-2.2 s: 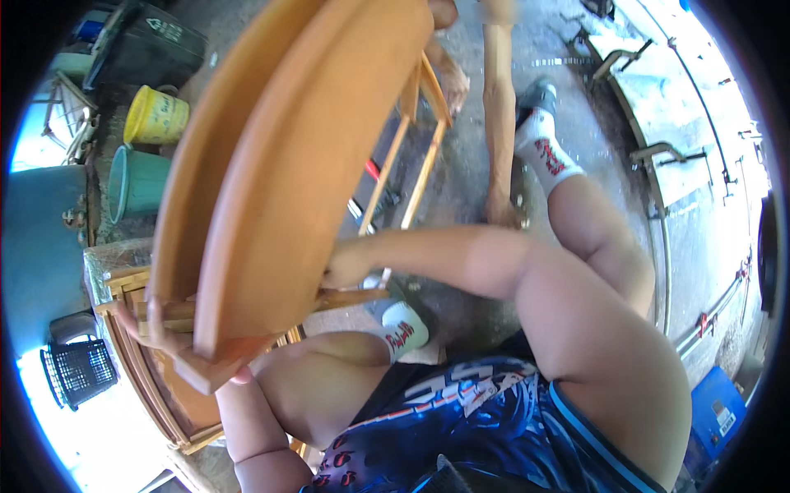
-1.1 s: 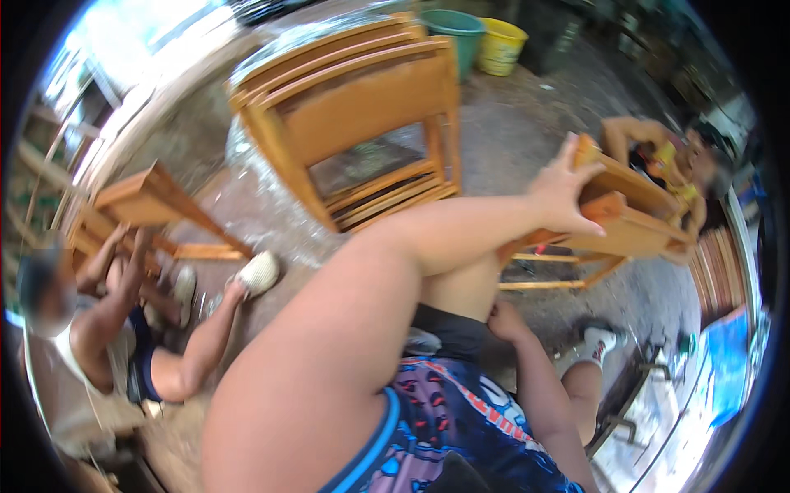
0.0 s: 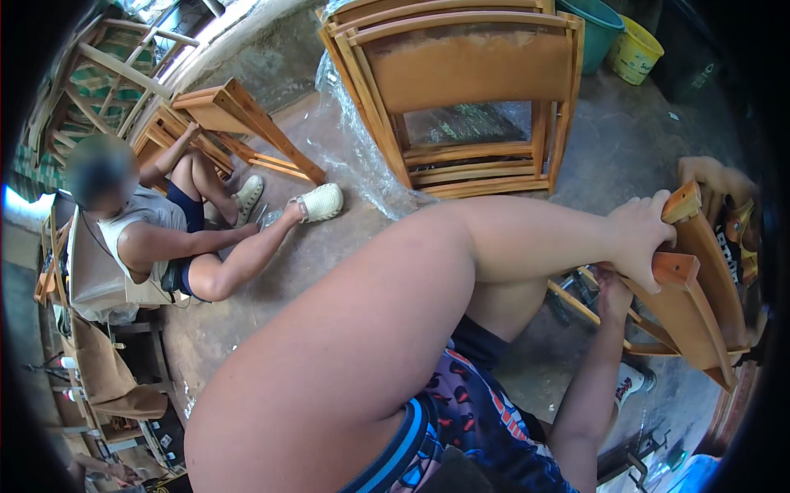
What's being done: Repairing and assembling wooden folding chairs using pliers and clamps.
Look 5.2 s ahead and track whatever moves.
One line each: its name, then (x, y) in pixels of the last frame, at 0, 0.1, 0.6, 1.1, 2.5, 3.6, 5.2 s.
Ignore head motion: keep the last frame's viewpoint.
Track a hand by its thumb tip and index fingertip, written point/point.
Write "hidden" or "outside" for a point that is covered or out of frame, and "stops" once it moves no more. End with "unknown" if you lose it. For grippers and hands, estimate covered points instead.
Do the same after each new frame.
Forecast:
wooden folding chair: (673, 314) (670, 312) (664, 290) (620, 238) (672, 278) (675, 272) (661, 266)
left hand: (648, 290)/(663, 248) (644, 286)/(658, 245) (624, 276)/(645, 239) (626, 243)/(646, 211) (644, 222)/(667, 157) (660, 191)/(656, 120) (664, 192)/(662, 127)
right hand: (611, 265)/(611, 256) (608, 264)/(609, 256) (588, 245)/(584, 250) (595, 242)/(590, 241) (540, 336)/(549, 330) (630, 417)/(641, 408) (618, 395)/(626, 389)

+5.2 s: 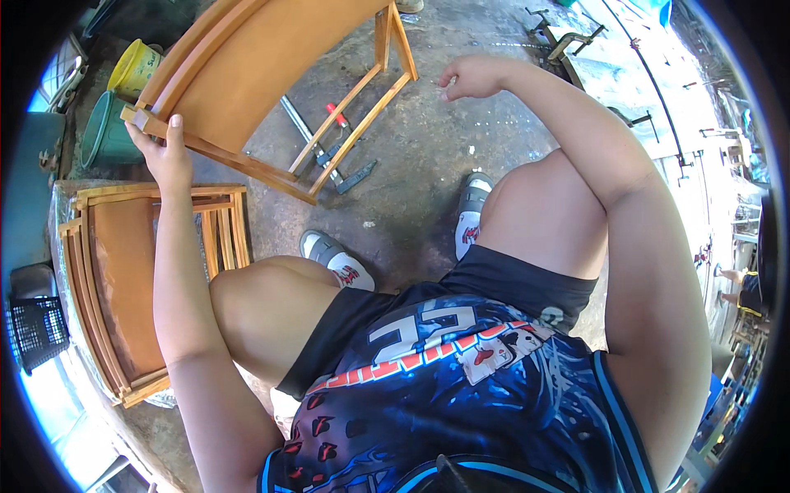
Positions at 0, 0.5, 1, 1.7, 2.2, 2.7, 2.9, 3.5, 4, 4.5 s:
wooden folding chair: (272, 80) (270, 80) (270, 78) (271, 73) (273, 75) (272, 76) (273, 75) (267, 77) (261, 94) (257, 98)
left hand: (177, 114)/(130, 120) (178, 114)/(131, 121) (178, 114)/(129, 120) (162, 119)/(124, 124) (161, 119)/(123, 124) (162, 120)/(124, 125) (164, 120)/(124, 124) (167, 118)/(125, 122) (170, 113)/(130, 117) (178, 120)/(131, 124)
right hand: (446, 99)/(445, 85) (446, 101)/(445, 87) (444, 104)/(443, 90) (432, 110)/(432, 95) (435, 109)/(435, 92) (436, 108)/(436, 92) (436, 108)/(436, 92) (439, 107)/(440, 91) (428, 113)/(429, 99) (258, 157)/(268, 158)

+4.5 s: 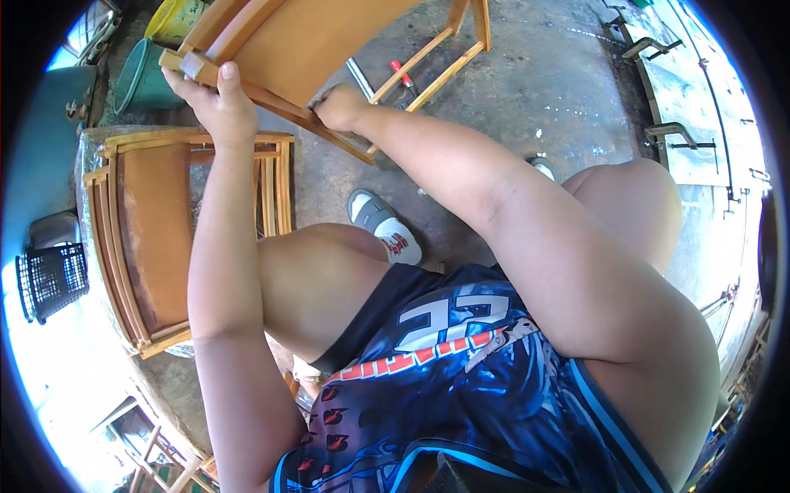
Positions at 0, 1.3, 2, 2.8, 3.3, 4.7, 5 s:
wooden folding chair: (327, 43) (360, 12) outside (308, 74) (316, 75) (298, 78) (295, 79)
metal locking pliers: hidden hidden hidden (440, 181) (458, 170) (325, 114) (313, 109)
left hand: (232, 58)/(172, 63) (221, 75)/(166, 67) (200, 97)/(159, 81) (221, 66)/(179, 53) (230, 63)/(205, 43) (223, 57)/(191, 36) (222, 63)/(198, 35)
right hand: (316, 107)/(326, 109) (419, 23)/(418, 12) outside (443, 175)/(445, 170) (453, 169)/(463, 168) (331, 142)/(341, 125) (318, 132)/(331, 119)

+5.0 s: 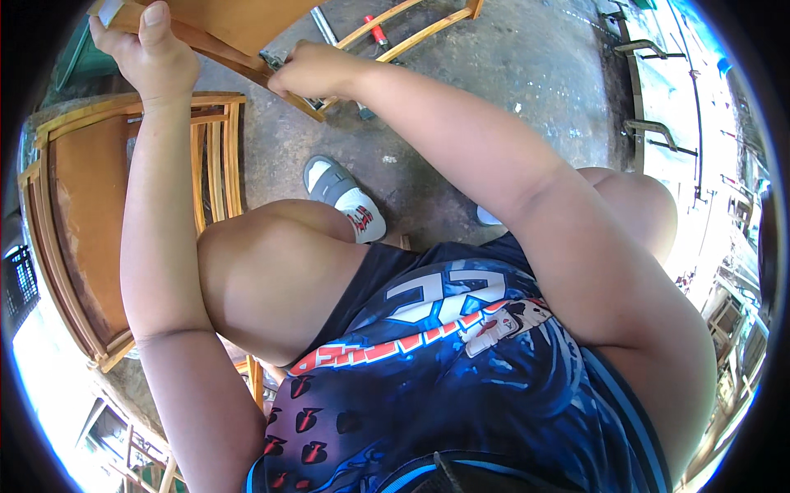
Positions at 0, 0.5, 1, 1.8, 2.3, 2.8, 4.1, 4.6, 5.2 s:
wooden folding chair: (265, 22) (267, 18) (288, 6) (273, 16) (285, 11) (284, 8) (298, 1) outside outside
metal locking pliers: (276, 63) (283, 70) (312, 75) (286, 69) (299, 68) (302, 72) (309, 64) (305, 66) (420, 138)
right hand: (281, 90)/(297, 75) (292, 95)/(307, 82) (283, 87)/(296, 73) (294, 89)/(304, 71) (296, 90)/(301, 74) (258, 62)/(272, 74) (294, 84)/(296, 56) (288, 84)/(299, 75) (411, 147)/(424, 143)

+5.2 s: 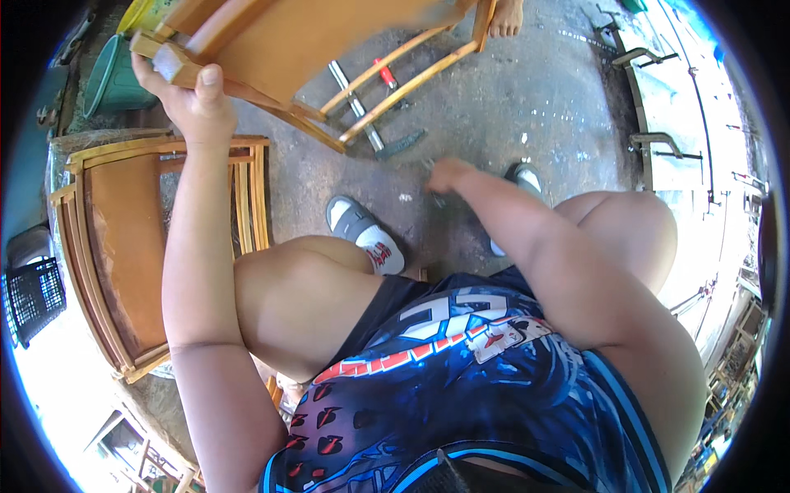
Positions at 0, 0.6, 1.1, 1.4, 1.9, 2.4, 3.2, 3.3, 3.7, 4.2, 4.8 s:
wooden folding chair: (309, 55) outside outside outside (336, 30) (349, 20) (348, 33) (346, 37) (330, 41) (310, 46) (331, 69)
metal locking pliers: (433, 179) (445, 206) (445, 206) (445, 206) (445, 206) (445, 206) (441, 207) (440, 212) (435, 218) (410, 196) (355, 151)
left hand: (228, 59)/(144, 48) (274, 65)/(163, 76) (290, 62)/(166, 62) (279, 71)/(154, 66) (315, 52)/(171, 60) (325, 56)/(177, 54) (325, 82)/(178, 61) (321, 78)/(177, 62) (315, 68)/(175, 64) (264, 61)/(155, 61) (214, 59)/(140, 62)
right hand: (426, 188)/(438, 182) (300, 93)/(306, 98) (326, 102)/(337, 116) (324, 115)/(330, 123) (352, 89)/(354, 96) (365, 86)/(358, 88) (453, 195)/(460, 176) (451, 235)/(457, 211) (451, 216)/(467, 189) (454, 210)/(463, 205) (340, 123)/(337, 125)

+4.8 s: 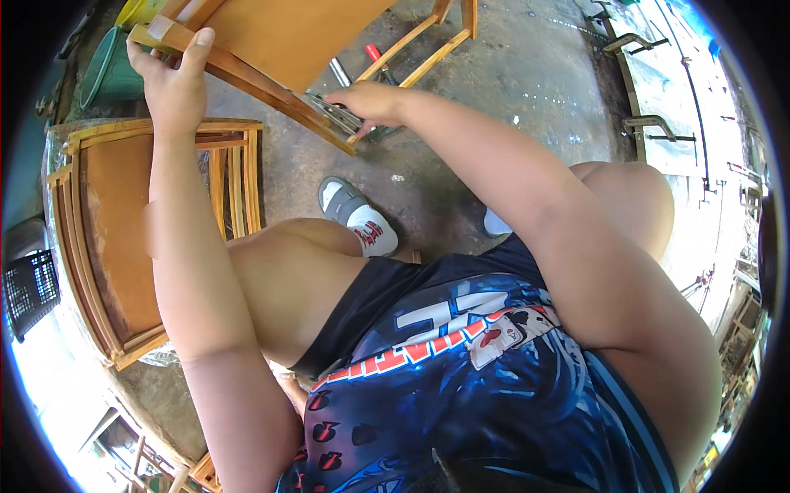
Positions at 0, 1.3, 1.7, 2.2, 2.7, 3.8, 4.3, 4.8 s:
wooden folding chair: (315, 43) (278, 67) (277, 62) (277, 53) (287, 58) (288, 54) (294, 60) (290, 62)
metal locking pliers: (337, 115) (322, 119) (325, 114) (323, 111) (327, 112) (317, 106) (322, 107) (319, 117)
left hand: (204, 35)/(135, 43) (199, 22)/(145, 26) (194, 23)/(147, 25) (193, 24)/(145, 27) (189, 29)/(147, 30) (188, 33)/(149, 30) (192, 39)/(155, 25) (193, 45)/(157, 31)
right hand: (325, 99)/(323, 104) (314, 121)/(323, 119) (300, 111)/(312, 104) (293, 110)/(315, 107) (292, 105)/(303, 112) (283, 103)/(305, 108) (318, 120)/(310, 103) (293, 113)/(308, 116)

